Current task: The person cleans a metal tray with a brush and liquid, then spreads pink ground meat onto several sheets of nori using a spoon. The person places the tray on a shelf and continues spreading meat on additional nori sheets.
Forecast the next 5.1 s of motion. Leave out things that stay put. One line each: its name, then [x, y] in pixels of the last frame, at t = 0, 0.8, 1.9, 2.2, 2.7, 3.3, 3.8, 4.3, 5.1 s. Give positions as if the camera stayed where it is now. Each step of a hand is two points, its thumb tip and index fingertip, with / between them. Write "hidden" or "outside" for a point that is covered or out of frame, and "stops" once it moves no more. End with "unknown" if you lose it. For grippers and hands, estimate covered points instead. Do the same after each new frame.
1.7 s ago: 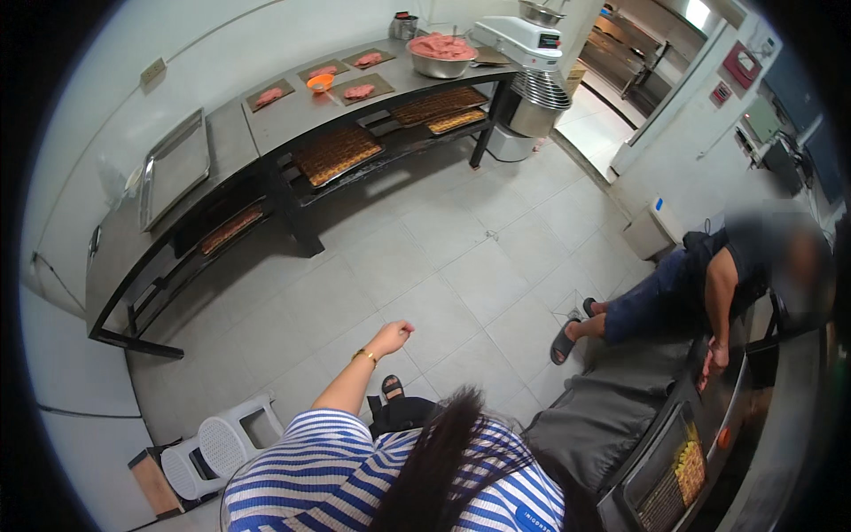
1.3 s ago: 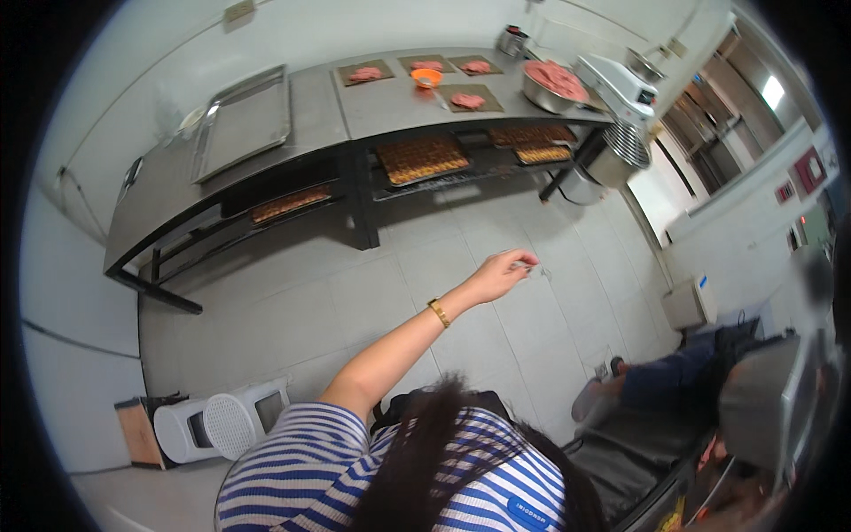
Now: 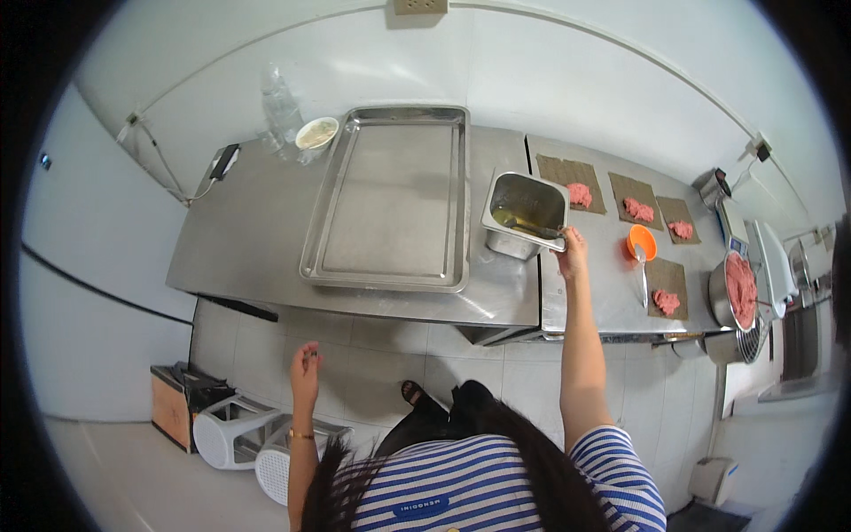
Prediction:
black basting brush: [529, 227] [536, 211] [559, 196] [411, 177] [414, 127] [481, 211] [352, 285] [414, 275] [475, 255]
left hand: [312, 355]/[313, 344] [314, 236]/[311, 219] [338, 234]/[334, 217] stops
right hand: [562, 227]/[560, 229] [556, 235]/[555, 232] [569, 228]/[574, 216] [438, 194]/[428, 182] [425, 132]/[428, 135] [480, 227]/[481, 228] [384, 298]/[367, 288] [422, 313]/[429, 295] [476, 282]/[485, 264]

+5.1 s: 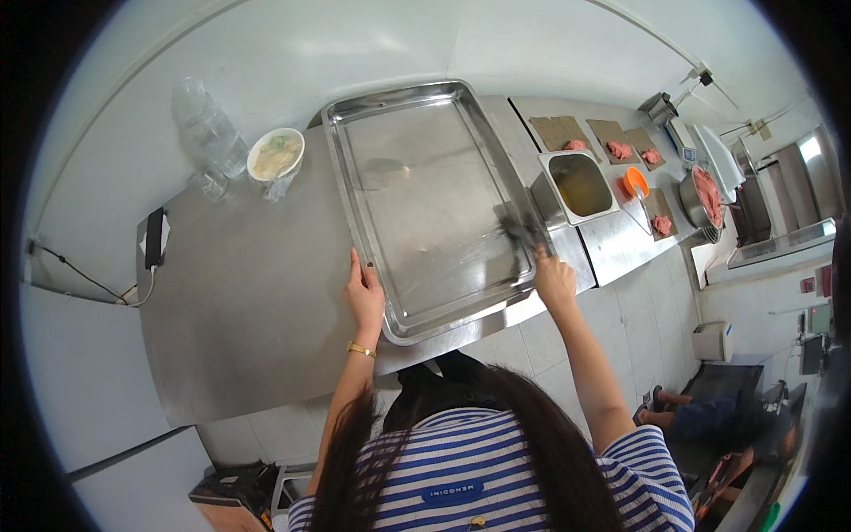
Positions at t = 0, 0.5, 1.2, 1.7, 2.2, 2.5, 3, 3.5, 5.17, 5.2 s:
black basting brush: [521, 238] [513, 224] [438, 271] [469, 212] [501, 173] [418, 285] [412, 267] [408, 251] [603, 176] [602, 170]
right hand: [534, 264]/[534, 244] [521, 250]/[524, 230] [485, 288]/[472, 267] [497, 238]/[491, 214] [500, 199]/[500, 180] [465, 287]/[443, 271] [461, 266]/[442, 246] [457, 252]/[434, 237] [622, 198]/[617, 190] [622, 192]/[616, 181]

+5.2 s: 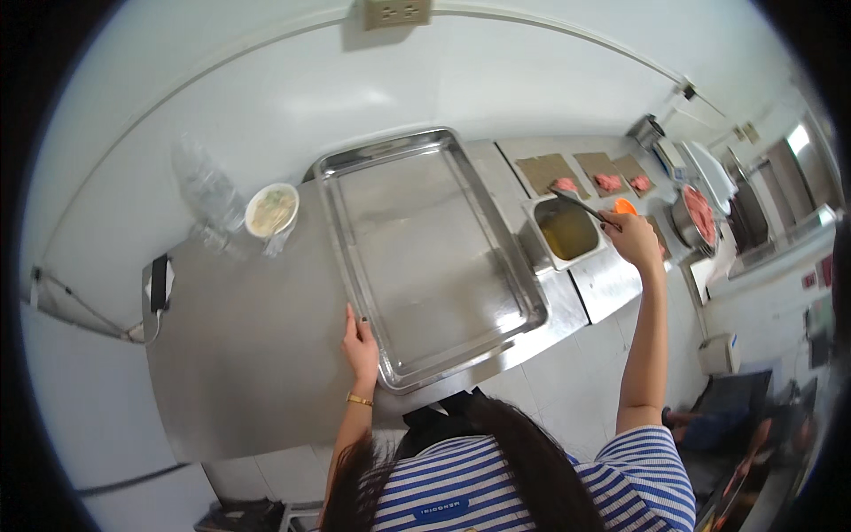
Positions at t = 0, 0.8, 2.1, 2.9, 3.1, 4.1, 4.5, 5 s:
black basting brush: [585, 207] [463, 172] [393, 213] [362, 223] [407, 160] [366, 239] [456, 349] [495, 230]
large empty steel tray: [422, 258] [421, 244] [420, 242] [419, 237] [419, 238] [417, 243] [419, 253] [419, 250]
right hand: [606, 227]/[600, 217] [473, 187]/[476, 179] [428, 221]/[417, 205] [404, 207]/[398, 201] [416, 175]/[417, 171] [397, 247]/[388, 237] [498, 350]/[479, 338] [517, 247]/[518, 250]

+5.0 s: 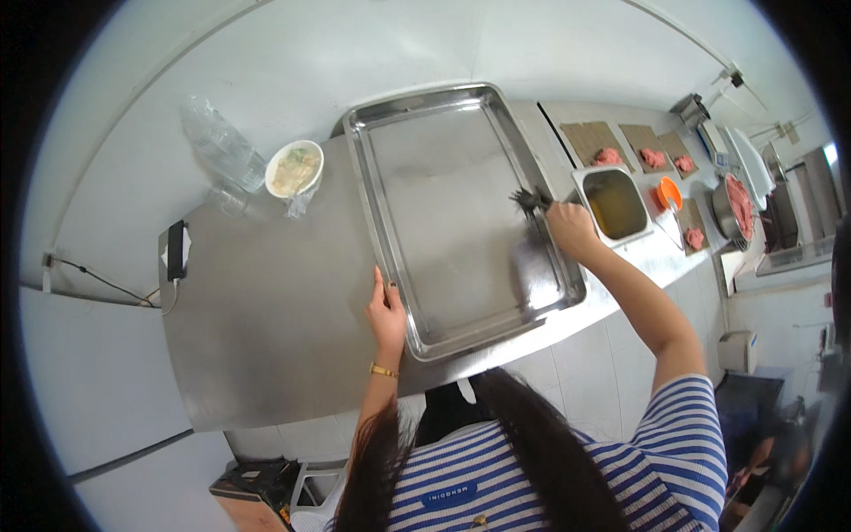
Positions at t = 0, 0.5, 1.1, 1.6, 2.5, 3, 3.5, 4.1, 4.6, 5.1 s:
black basting brush: [537, 202] [449, 116] [420, 154] [410, 198] [439, 212] [415, 263] [401, 234] [514, 241] [527, 239] [560, 300]
right hand: [559, 222]/[560, 225] [454, 134]/[455, 134] [434, 179]/[431, 158] [436, 221]/[428, 205] [466, 245]/[460, 216] [451, 286]/[437, 263] [436, 253]/[428, 232] [536, 270]/[538, 253] [541, 269]/[539, 243] [594, 297]/[585, 296]

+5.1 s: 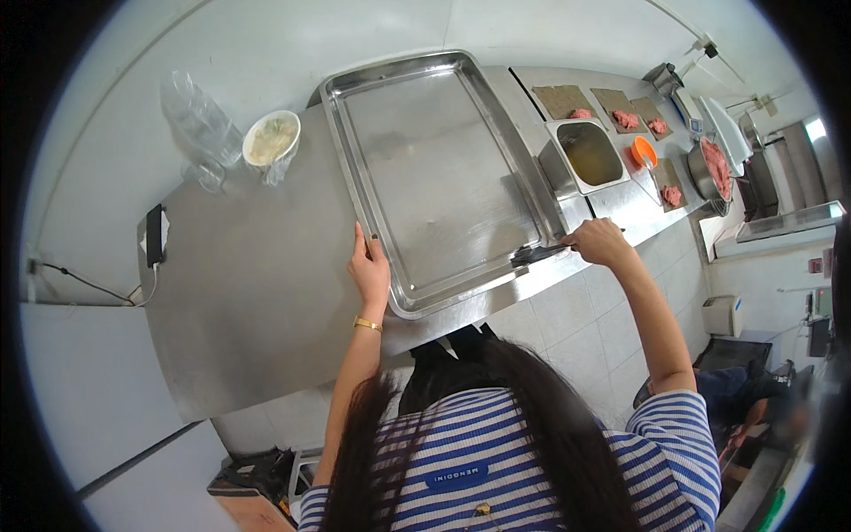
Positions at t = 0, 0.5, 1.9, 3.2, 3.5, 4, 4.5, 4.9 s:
black basting brush: [543, 251] [507, 265] [619, 149] [504, 147] [460, 77] [522, 181] [530, 231] [507, 223]
right hand: [576, 246]/[567, 246] [542, 263]/[536, 266] [655, 166]/[647, 160] [516, 160]/[519, 152] [470, 92]/[474, 86] [539, 207]/[539, 191] [559, 255]/[547, 237] [538, 241]/[528, 226]

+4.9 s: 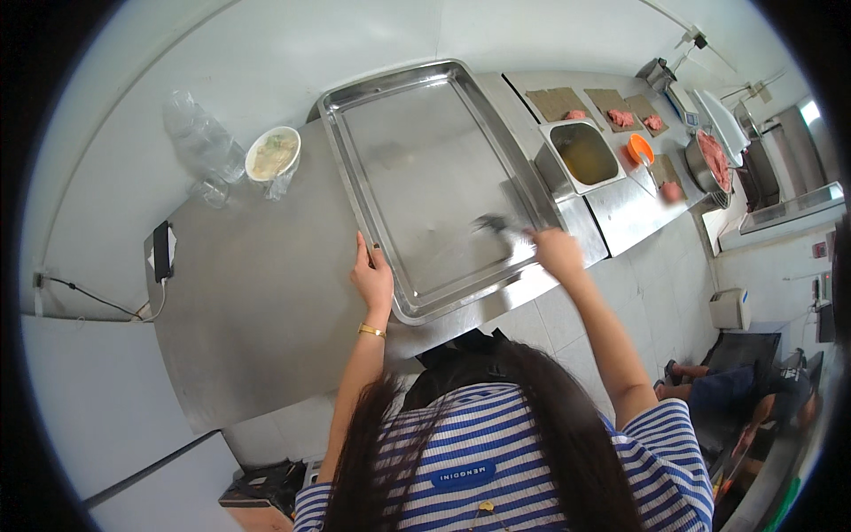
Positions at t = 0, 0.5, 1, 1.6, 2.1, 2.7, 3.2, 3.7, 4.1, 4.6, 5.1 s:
black basting brush: [507, 227] [519, 183] [455, 187] [412, 182] [437, 130] [413, 117] [433, 84] [361, 164] [447, 289] [530, 207] [539, 214]
large empty steel tray: [433, 189] [432, 187] [435, 186] [434, 182] [431, 179] [433, 177] [432, 174] [428, 180] [431, 185] [433, 187] [462, 177]
left hand: [375, 249]/[357, 231] [376, 248]/[359, 232] [375, 249]/[359, 232] [375, 254]/[358, 239] [375, 256]/[357, 240] [376, 258]/[356, 240] [376, 262]/[357, 244] [377, 256]/[357, 239] [375, 254]/[356, 237] [368, 257]/[351, 239] [433, 195]/[424, 175]
right hand: [538, 244]/[527, 230] [535, 207]/[537, 197] [477, 213]/[474, 193] [448, 196]/[440, 181] [458, 149]/[452, 134] [423, 134]/[424, 133] [436, 91]/[438, 93] [385, 172]/[389, 172] [483, 282]/[478, 278] [554, 226]/[552, 214] [564, 231]/[565, 230]

